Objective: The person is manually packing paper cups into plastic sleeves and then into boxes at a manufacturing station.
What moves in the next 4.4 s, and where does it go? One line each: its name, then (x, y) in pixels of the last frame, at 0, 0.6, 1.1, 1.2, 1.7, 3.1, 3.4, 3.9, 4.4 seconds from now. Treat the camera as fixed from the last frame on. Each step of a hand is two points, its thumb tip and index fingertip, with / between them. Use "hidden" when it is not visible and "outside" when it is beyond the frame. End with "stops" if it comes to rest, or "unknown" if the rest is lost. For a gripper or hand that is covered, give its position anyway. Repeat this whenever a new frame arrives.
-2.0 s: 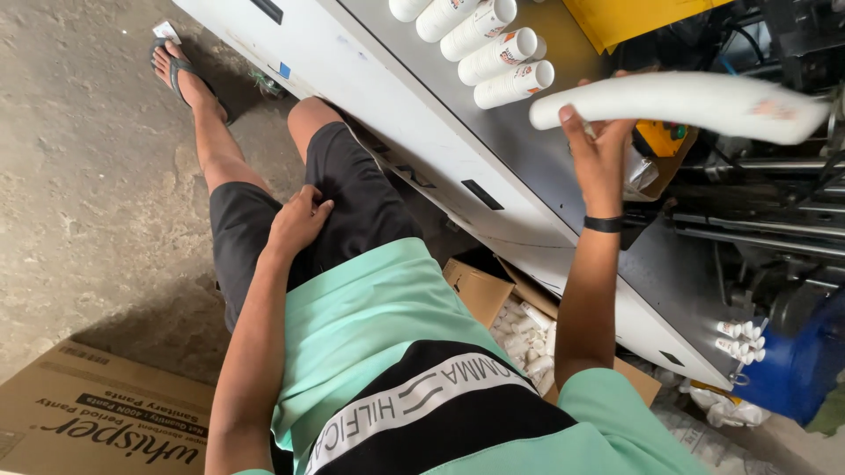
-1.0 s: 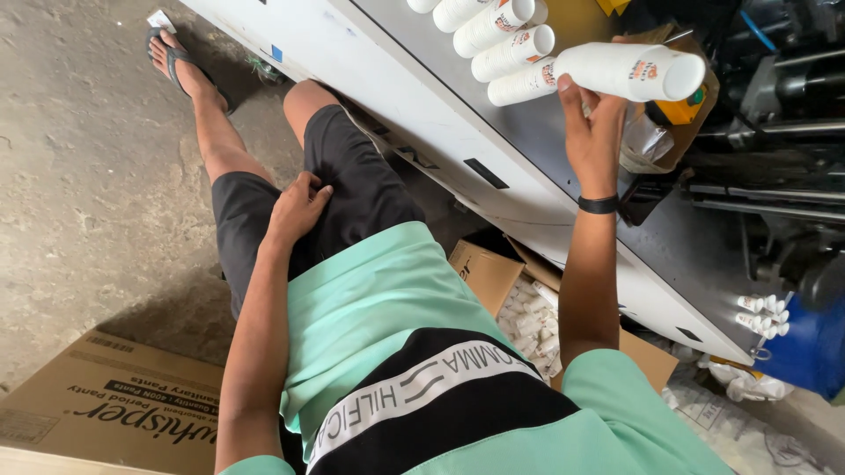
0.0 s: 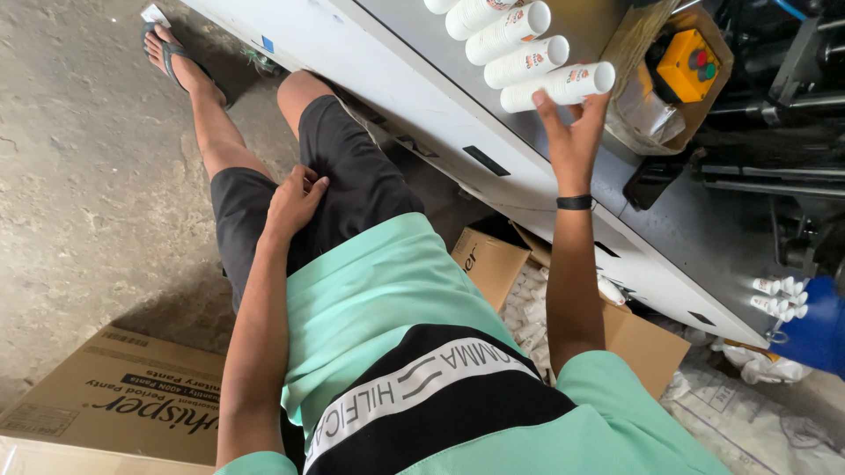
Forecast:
short white paper cup stack: hidden (603, 79) outside outside outside stops
clear plastic sleeves: hidden hidden hidden hidden hidden (381, 209) (431, 189) (334, 217) (428, 178)
left hand: (326, 181)/(312, 179) (324, 176)/(312, 177) (323, 174)/(311, 174) (320, 171)/(309, 172) (319, 172)/(310, 176) (355, 195)/(358, 193) (371, 205)/(359, 190) (277, 197)/(271, 212) (386, 175)/(376, 172)
right hand: (535, 98)/(580, 67) (560, 93)/(618, 63) outside outside (615, 3)/outside (444, 209)/(453, 170) (363, 230)/(351, 164) (379, 221)/(385, 212) (418, 187)/(412, 192)

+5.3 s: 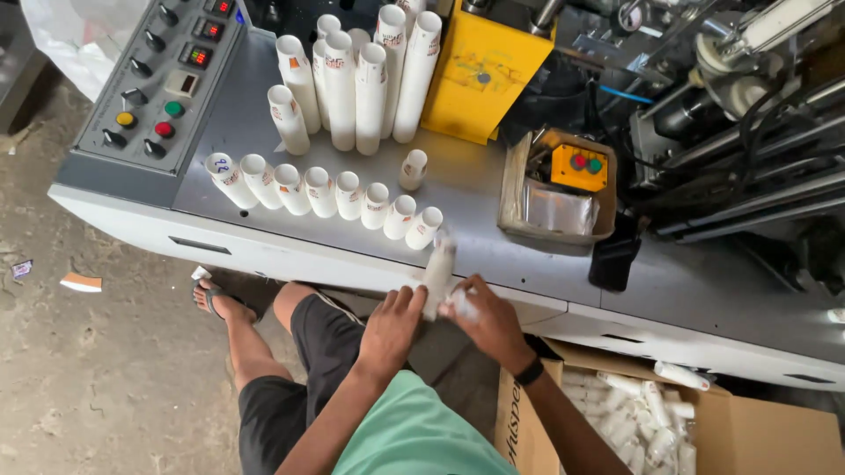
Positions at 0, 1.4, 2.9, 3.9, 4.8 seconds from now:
white printed paper cup stack: (437, 274) (389, 367) hidden hidden hidden
white printed paper cup stack: (424, 227) (424, 227) (424, 227) (402, 345) hidden
clear plastic sleeves: (461, 303) (396, 369) (421, 229) (429, 302) (537, 262)
left hand: (409, 325)/(422, 300) (383, 350)/(371, 376) (406, 268)/(409, 254) (396, 330)/(408, 311) (408, 365)/(407, 349)
right hand: (444, 314)/(451, 304) (380, 390)/(389, 363) (461, 235)/(442, 222) (412, 310)/(408, 288) (526, 274)/(532, 246)

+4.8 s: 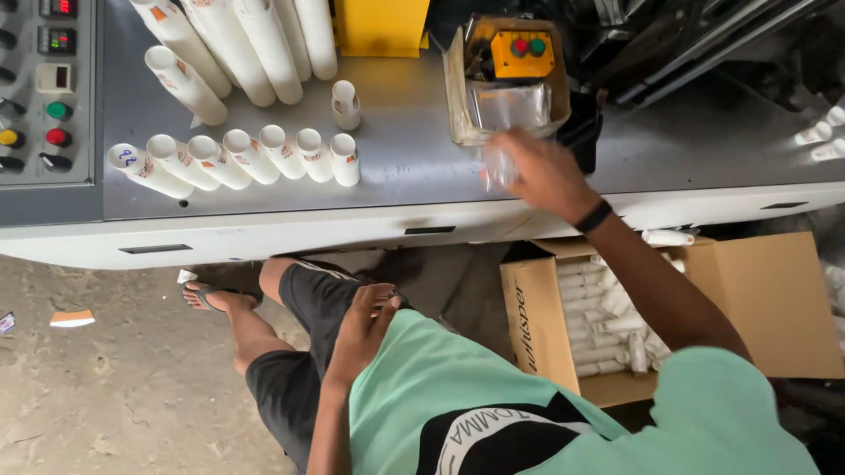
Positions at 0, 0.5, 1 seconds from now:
clear plastic sleeves: (499, 165) (475, 78) hidden
left hand: (397, 301)/(393, 287) (238, 379)/(238, 369) outside
right hand: (491, 180)/(490, 149) (453, 107)/(496, 47) (348, 261)/(349, 236)

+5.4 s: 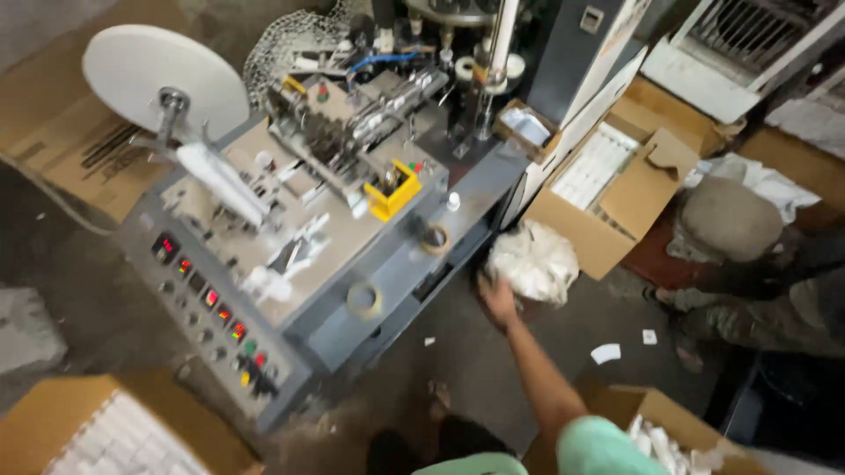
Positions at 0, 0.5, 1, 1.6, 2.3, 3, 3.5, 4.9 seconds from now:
long white paper cup stack: (503, 37) outside outside (377, 127) (332, 164) (230, 323) (253, 294) (236, 326)
short white paper cup stack: hidden hidden hidden hidden hidden (275, 262) (251, 259) (263, 258)
right hand: (480, 265)/(496, 249) outside outside (455, 164)/(436, 150) (324, 143)/(312, 135) (278, 273)/(271, 246) (263, 256)/(263, 237) (246, 259)/(237, 230)

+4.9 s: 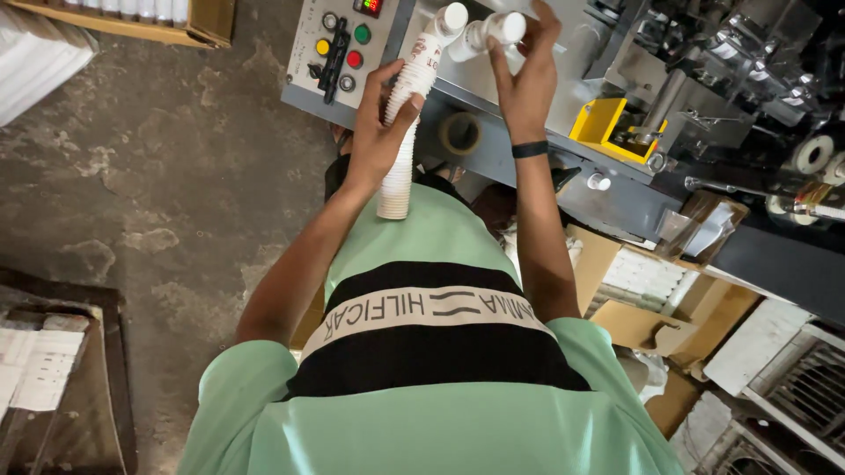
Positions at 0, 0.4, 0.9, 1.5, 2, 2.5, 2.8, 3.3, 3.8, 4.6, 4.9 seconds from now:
long white paper cup stack: (404, 125) (466, 144) (412, 134) (448, 101) (443, 92) (442, 104) (450, 107) (513, 106) (517, 73) (505, 71) (505, 71)
short white paper cup stack: hidden hidden (520, 66) (500, 54) (500, 54) (500, 53) (508, 50) (490, 54) stops
left hand: (418, 102)/(402, 64) (440, 166)/(448, 145) (430, 128)/(423, 117) (458, 119)/(440, 91) (457, 114)/(436, 83) (461, 116)/(437, 91) (468, 119)/(446, 95) (485, 98)/(487, 98) (476, 97)/(488, 40) (502, 161)/(495, 146) (535, 185)/(525, 168)
right hand: (488, 40)/(531, 6) (515, 90)/(495, 79) (500, 74)/(540, 50) (474, 96)/(495, 69) (481, 78)/(496, 53) (496, 71)/(523, 43) (516, 57)/(542, 36) (547, 97)/(546, 89) (510, 88)/(539, 60) (789, 220)/(798, 219) (810, 209)/(829, 203)

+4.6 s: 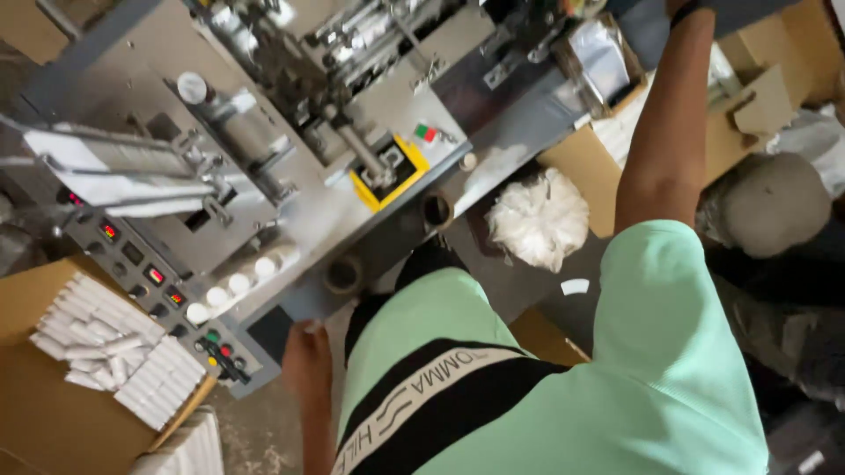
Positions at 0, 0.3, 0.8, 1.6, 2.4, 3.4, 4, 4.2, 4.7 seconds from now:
long white paper cup stack: hidden outside (551, 43) (364, 249) (270, 385) (262, 395) (259, 392) (262, 386) (305, 335)
short white paper cup stack: hidden hidden hidden hidden (276, 275) hidden (247, 288) (261, 291) (261, 292)
left hand: (321, 329)/(310, 324) (361, 309)/(346, 304) (398, 262)/(380, 244) (359, 360)/(345, 321) (250, 382)/(251, 349) (239, 395)/(241, 362) (237, 391)/(239, 357) (240, 385)/(242, 351) (299, 373)/(292, 342)

